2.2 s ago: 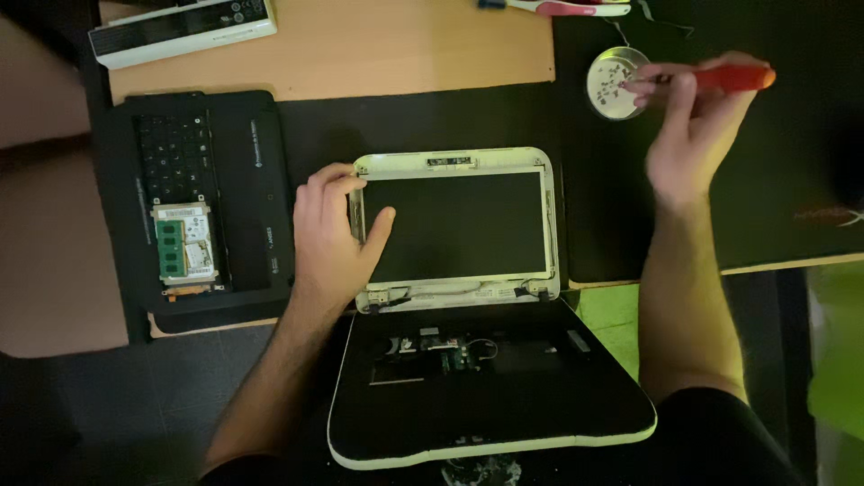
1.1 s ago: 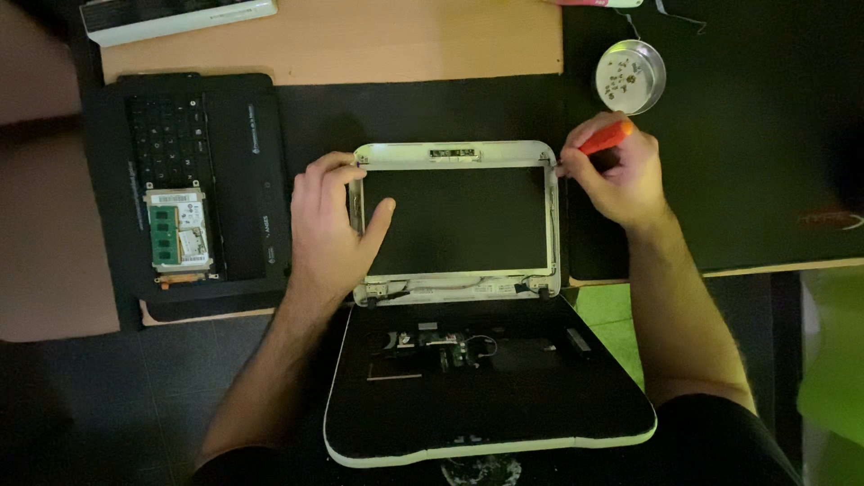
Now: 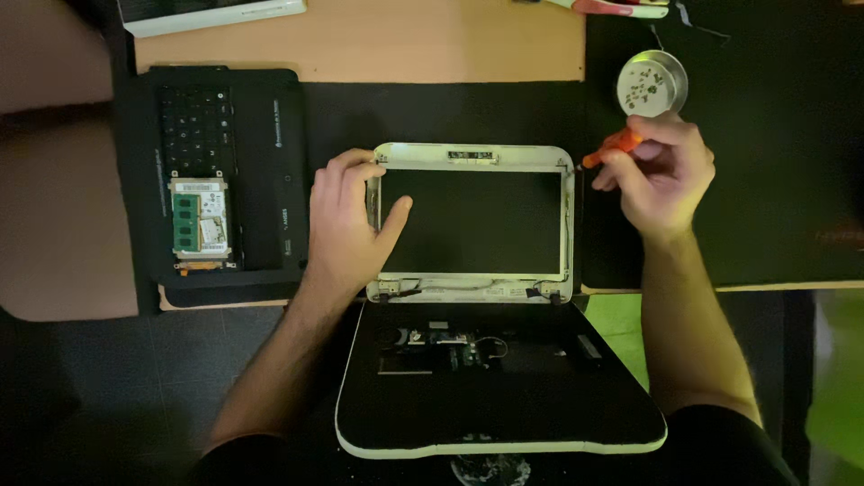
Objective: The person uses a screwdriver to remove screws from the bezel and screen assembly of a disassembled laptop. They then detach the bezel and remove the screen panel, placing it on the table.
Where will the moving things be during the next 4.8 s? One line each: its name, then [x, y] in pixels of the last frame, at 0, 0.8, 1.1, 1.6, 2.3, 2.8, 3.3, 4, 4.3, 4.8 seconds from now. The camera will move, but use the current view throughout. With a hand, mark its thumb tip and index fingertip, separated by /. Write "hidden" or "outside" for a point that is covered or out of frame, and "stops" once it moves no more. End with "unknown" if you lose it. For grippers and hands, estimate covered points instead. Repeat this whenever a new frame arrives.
orange screwdriver: [610, 149] [613, 155] [615, 153] [615, 147] [615, 149] [626, 136] [727, 105] [623, 129] [413, 233] [380, 244]
white and black laptop: [475, 302] [476, 301] [476, 302] [476, 301] [476, 302] [476, 302] [477, 303] [472, 303] [467, 303] [455, 304]
left hand: [405, 200]/[382, 173] [405, 199]/[380, 173] [406, 198]/[381, 172] [405, 199]/[382, 171] [406, 198]/[384, 173] [406, 198]/[386, 173] [406, 201]/[382, 173] [356, 182]/[371, 172] stops
right hand: [607, 149]/[635, 129] [639, 141]/[633, 141] [632, 136]/[639, 134] [648, 128]/[620, 135] [635, 131]/[626, 130] [618, 129]/[616, 112] [699, 93]/[707, 86] [585, 132]/[585, 131] [404, 267]/[395, 220] [369, 267]/[364, 234]

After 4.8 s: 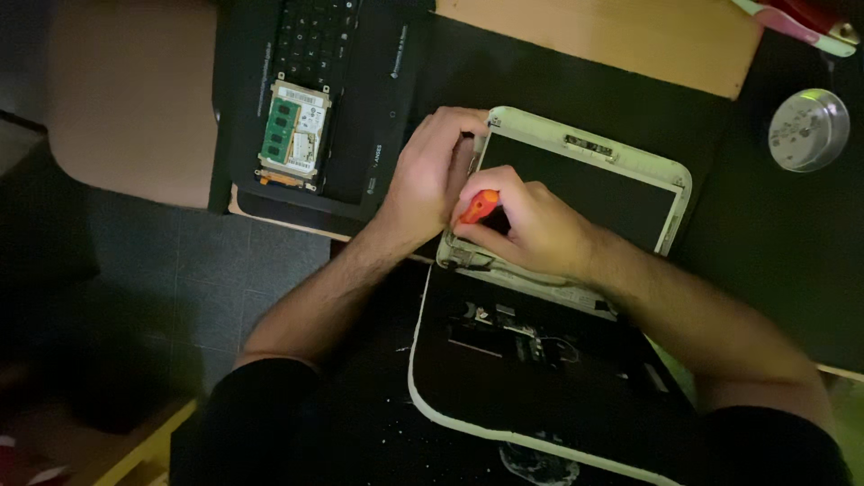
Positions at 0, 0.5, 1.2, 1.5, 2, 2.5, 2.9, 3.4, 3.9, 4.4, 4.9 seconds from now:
orange screwdriver: [477, 211] [477, 212] [480, 218] [477, 218] [478, 221] [456, 240] [454, 233] [454, 240] [470, 234] [462, 236] [457, 242]
right hand: [456, 231]/[463, 195] [457, 228]/[463, 198] [463, 235]/[462, 209] [458, 232]/[460, 208] [457, 235]/[461, 210] [447, 248]/[429, 227] [455, 237]/[441, 226] [455, 247]/[428, 241] [460, 256]/[445, 218] [455, 240]/[432, 238] [466, 239]/[432, 233]

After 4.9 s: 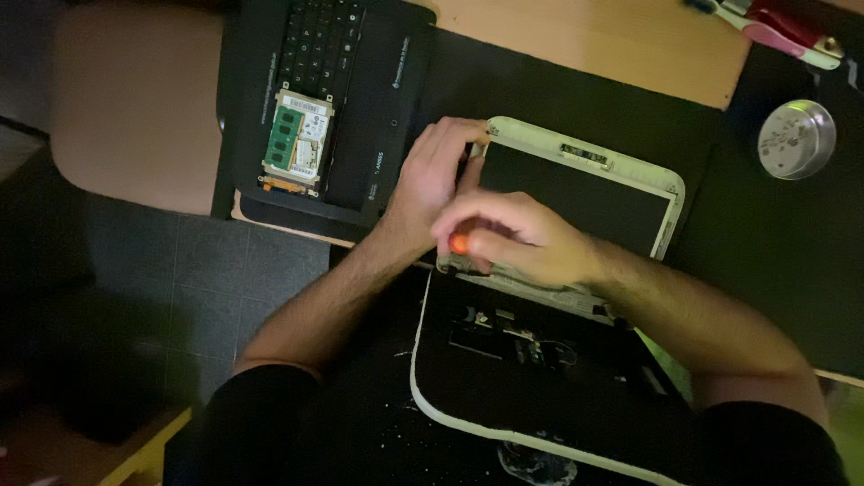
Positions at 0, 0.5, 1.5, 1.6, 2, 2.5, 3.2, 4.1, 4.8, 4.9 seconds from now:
orange screwdriver: [459, 244] [456, 232] [469, 207] [468, 208] [661, 166] outside outside [754, 209] stops
LCD screen panel: [563, 221] [563, 221] [563, 221] [563, 221] [563, 221] [563, 221] [563, 221] [563, 221] [541, 220] [543, 217]
white and black laptop: [536, 300] [536, 300] [536, 299] [536, 299] [548, 299] [565, 302] [569, 303] [559, 308] [534, 300] [534, 300]
left hand: [478, 154]/[489, 142] [483, 156]/[489, 142] [484, 159]/[489, 143] [484, 159]/[487, 142] [477, 153]/[487, 145] [478, 150]/[489, 144] [472, 152]/[491, 142] [465, 186]/[480, 154] [456, 169]/[474, 128] [462, 169]/[481, 131]
right hand: [467, 241]/[434, 236] [457, 246]/[434, 236] [454, 230]/[439, 213] [454, 230]/[439, 214] [592, 193]/[576, 186] outside [756, 169]/[754, 169] [661, 272]/[682, 235] [635, 238]/[650, 196] [622, 236]/[635, 185]

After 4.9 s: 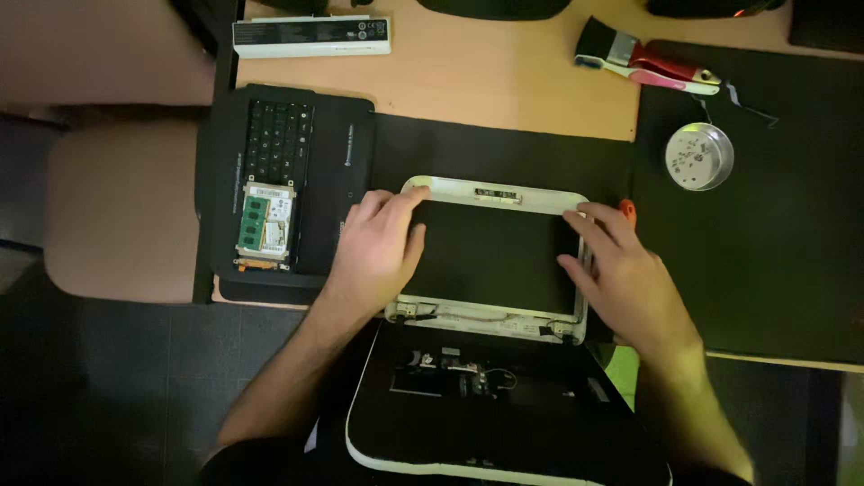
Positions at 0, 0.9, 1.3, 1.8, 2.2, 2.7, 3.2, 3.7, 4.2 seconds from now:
LCD screen panel: [491, 257] [492, 260] [494, 261] [500, 266] [505, 289] [502, 345] [501, 360] [492, 374] [490, 317]
left hand: [414, 226]/[423, 192] [450, 210]/[445, 199] [450, 212]/[438, 190] [406, 264]/[410, 242] [401, 297]/[407, 283] [393, 329]/[407, 320] [388, 352]/[405, 336] [399, 320]/[409, 318] [394, 319]/[391, 275]
right hand: [564, 263]/[565, 216] [540, 235]/[555, 206] [548, 243]/[557, 213] [582, 297]/[581, 248] [575, 321]/[579, 314] [589, 349]/[573, 343] [582, 375]/[571, 361] [645, 402]/[578, 379] [595, 361]/[585, 303]

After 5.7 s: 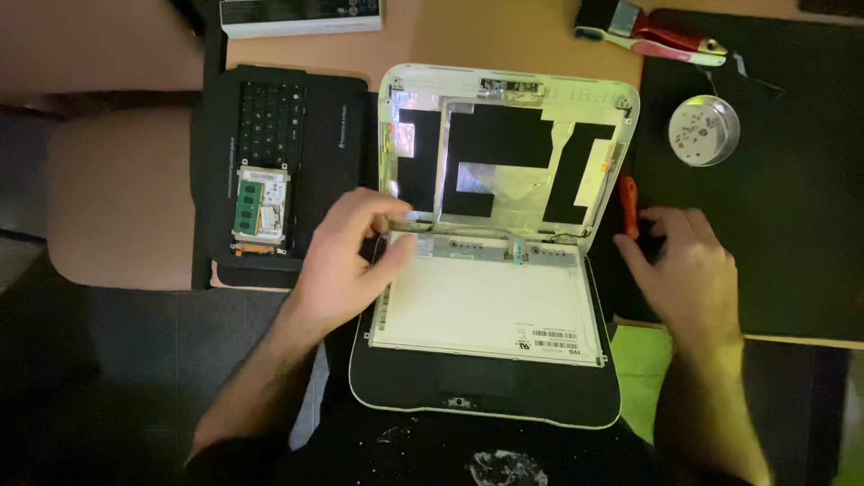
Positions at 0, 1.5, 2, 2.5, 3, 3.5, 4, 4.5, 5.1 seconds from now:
orange screwdriver: [629, 213] [585, 236] [584, 238] [586, 240] [589, 241] [578, 244] [573, 246] [576, 247] [584, 241]
left hand: [408, 237]/[406, 211] [514, 246]/[510, 251] [512, 246]/[509, 249] [512, 244]/[508, 248] [512, 243]/[508, 244] [510, 243]/[508, 245] [510, 245]/[509, 245] [511, 244]/[509, 244] [507, 252]/[505, 252]
right hand: [619, 241]/[645, 220] [555, 248]/[603, 214] [553, 248]/[602, 220] [552, 247]/[600, 224] [551, 249]/[600, 225] [542, 252]/[589, 231] [539, 255]/[585, 233] [538, 254]/[586, 238] [547, 246]/[595, 230]

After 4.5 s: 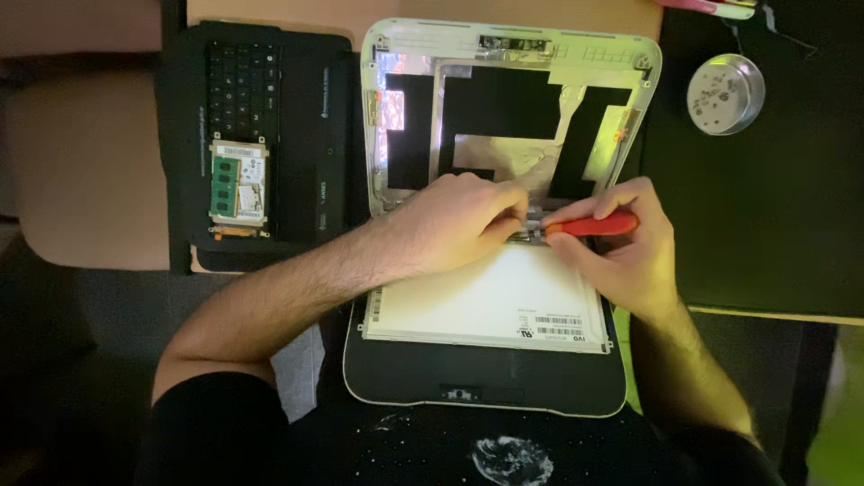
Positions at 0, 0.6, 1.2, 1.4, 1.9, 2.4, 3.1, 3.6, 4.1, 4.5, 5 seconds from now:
orange screwdriver: [586, 227] [593, 220] [591, 219] [594, 217] [677, 196] [634, 181] [626, 191] stops
LCD screen panel: [486, 288] [486, 288] [486, 288] [486, 288] [486, 288] [486, 281] [477, 270] [537, 177] [801, 128] outside outside
left hand: [515, 224]/[513, 223] [510, 233]/[508, 233] [512, 230]/[504, 230] [512, 233]/[507, 230] [519, 223]/[524, 206] [365, 239]/[392, 239] [361, 221]/[372, 222] [393, 171]/[405, 162] [366, 140]/[350, 89] [388, 131]/[399, 105] [396, 130]/[405, 99]
right hand: [545, 235]/[598, 217] [554, 225]/[608, 209] [552, 223]/[605, 207] [555, 224]/[604, 206] [655, 199]/[692, 163] [624, 214]/[632, 197] [582, 255]/[575, 245] [622, 242]/[632, 226] [794, 249]/[810, 232] outside outside

